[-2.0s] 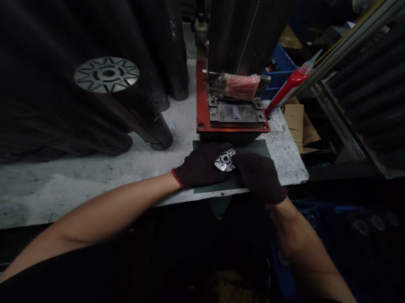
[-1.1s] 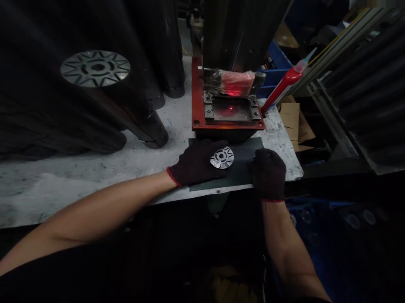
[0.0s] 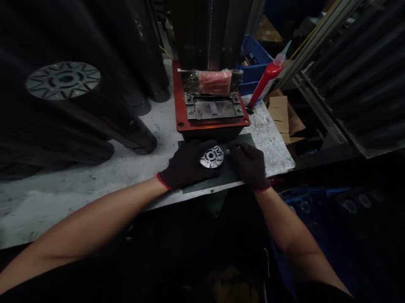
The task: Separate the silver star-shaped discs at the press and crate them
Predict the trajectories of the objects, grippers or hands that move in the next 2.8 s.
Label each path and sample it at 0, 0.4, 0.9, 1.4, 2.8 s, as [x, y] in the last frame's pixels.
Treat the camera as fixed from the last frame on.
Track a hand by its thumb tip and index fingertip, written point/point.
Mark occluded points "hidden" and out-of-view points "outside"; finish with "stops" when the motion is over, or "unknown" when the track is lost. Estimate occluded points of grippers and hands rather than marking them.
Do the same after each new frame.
right hand: [232, 146]/[225, 146] [220, 148]/[214, 152] [218, 160]/[212, 160] [219, 163]/[207, 160] [219, 144]/[214, 141]

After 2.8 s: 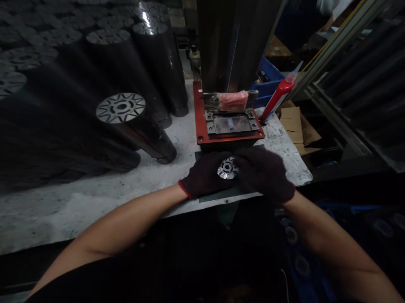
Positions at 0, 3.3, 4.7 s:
left hand: [233, 179]/[232, 156] [230, 184]/[228, 152] [231, 184]/[227, 150]
right hand: [236, 155]/[231, 152] [256, 158]/[247, 156] [241, 154]/[237, 164]

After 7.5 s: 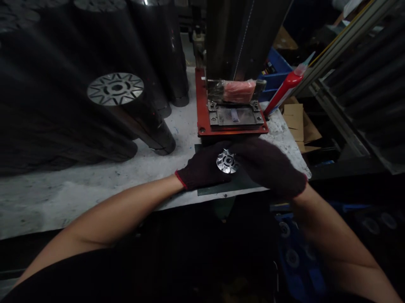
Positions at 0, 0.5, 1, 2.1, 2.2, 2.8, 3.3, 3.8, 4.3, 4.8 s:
right hand: [234, 154]/[231, 148] [262, 141]/[252, 138] unknown

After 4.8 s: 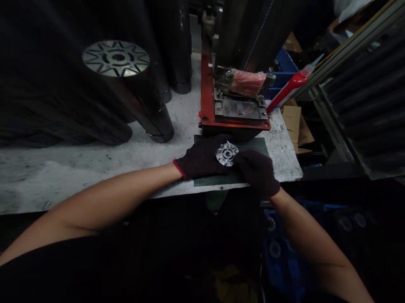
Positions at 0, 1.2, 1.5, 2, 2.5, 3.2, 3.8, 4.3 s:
right hand: [237, 159]/[232, 159] [235, 120]/[233, 110] [244, 143]/[238, 155] [235, 125]/[236, 105] [241, 146]/[234, 154] [237, 120]/[237, 114] [243, 147]/[235, 153] [241, 145]/[233, 150]

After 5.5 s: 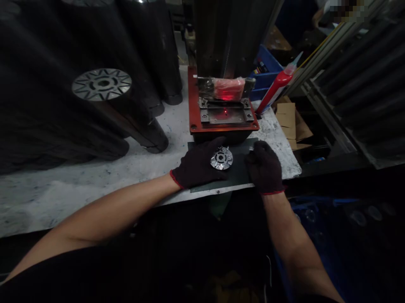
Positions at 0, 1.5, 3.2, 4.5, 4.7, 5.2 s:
silver star-patterned disc: [221, 158] [233, 151] hidden hidden hidden hidden
silver star-patterned disc: [102, 84] [102, 84] hidden [177, 133] [220, 165] [218, 162]
left hand: [225, 176]/[223, 139] [218, 175]/[217, 133] unknown
right hand: [247, 155]/[242, 154] [234, 138]/[232, 129] [337, 272]/[340, 271] [261, 168]/[261, 146] [225, 133]/[222, 117] [230, 126]/[227, 128]

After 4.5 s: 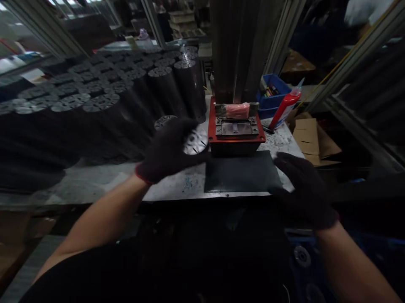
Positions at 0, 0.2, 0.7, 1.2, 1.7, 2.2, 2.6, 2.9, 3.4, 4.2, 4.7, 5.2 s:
silver star-patterned disc: [196, 141] [227, 169] [226, 168] [225, 167] [225, 168] [225, 168] stops
left hand: [215, 162]/[208, 134] [231, 180]/[232, 156] [229, 184]/[233, 155] [233, 177]/[236, 161] [231, 178]/[235, 158] [230, 182]/[233, 157] [230, 181]/[232, 156] [231, 177]/[233, 160] [229, 180]/[233, 156] [230, 176]/[233, 156] [231, 181]/[232, 155] [229, 178]/[230, 154]
right hand: [259, 172]/[259, 153] [232, 143]/[230, 131] [235, 138]/[235, 140] [233, 160]/[232, 162] [236, 168]/[233, 166] [225, 141]/[225, 129] [241, 148]/[237, 156] [232, 160]/[231, 167] [227, 140]/[228, 129] [230, 162]/[228, 166] [241, 134]/[238, 132] [246, 162]/[245, 158]

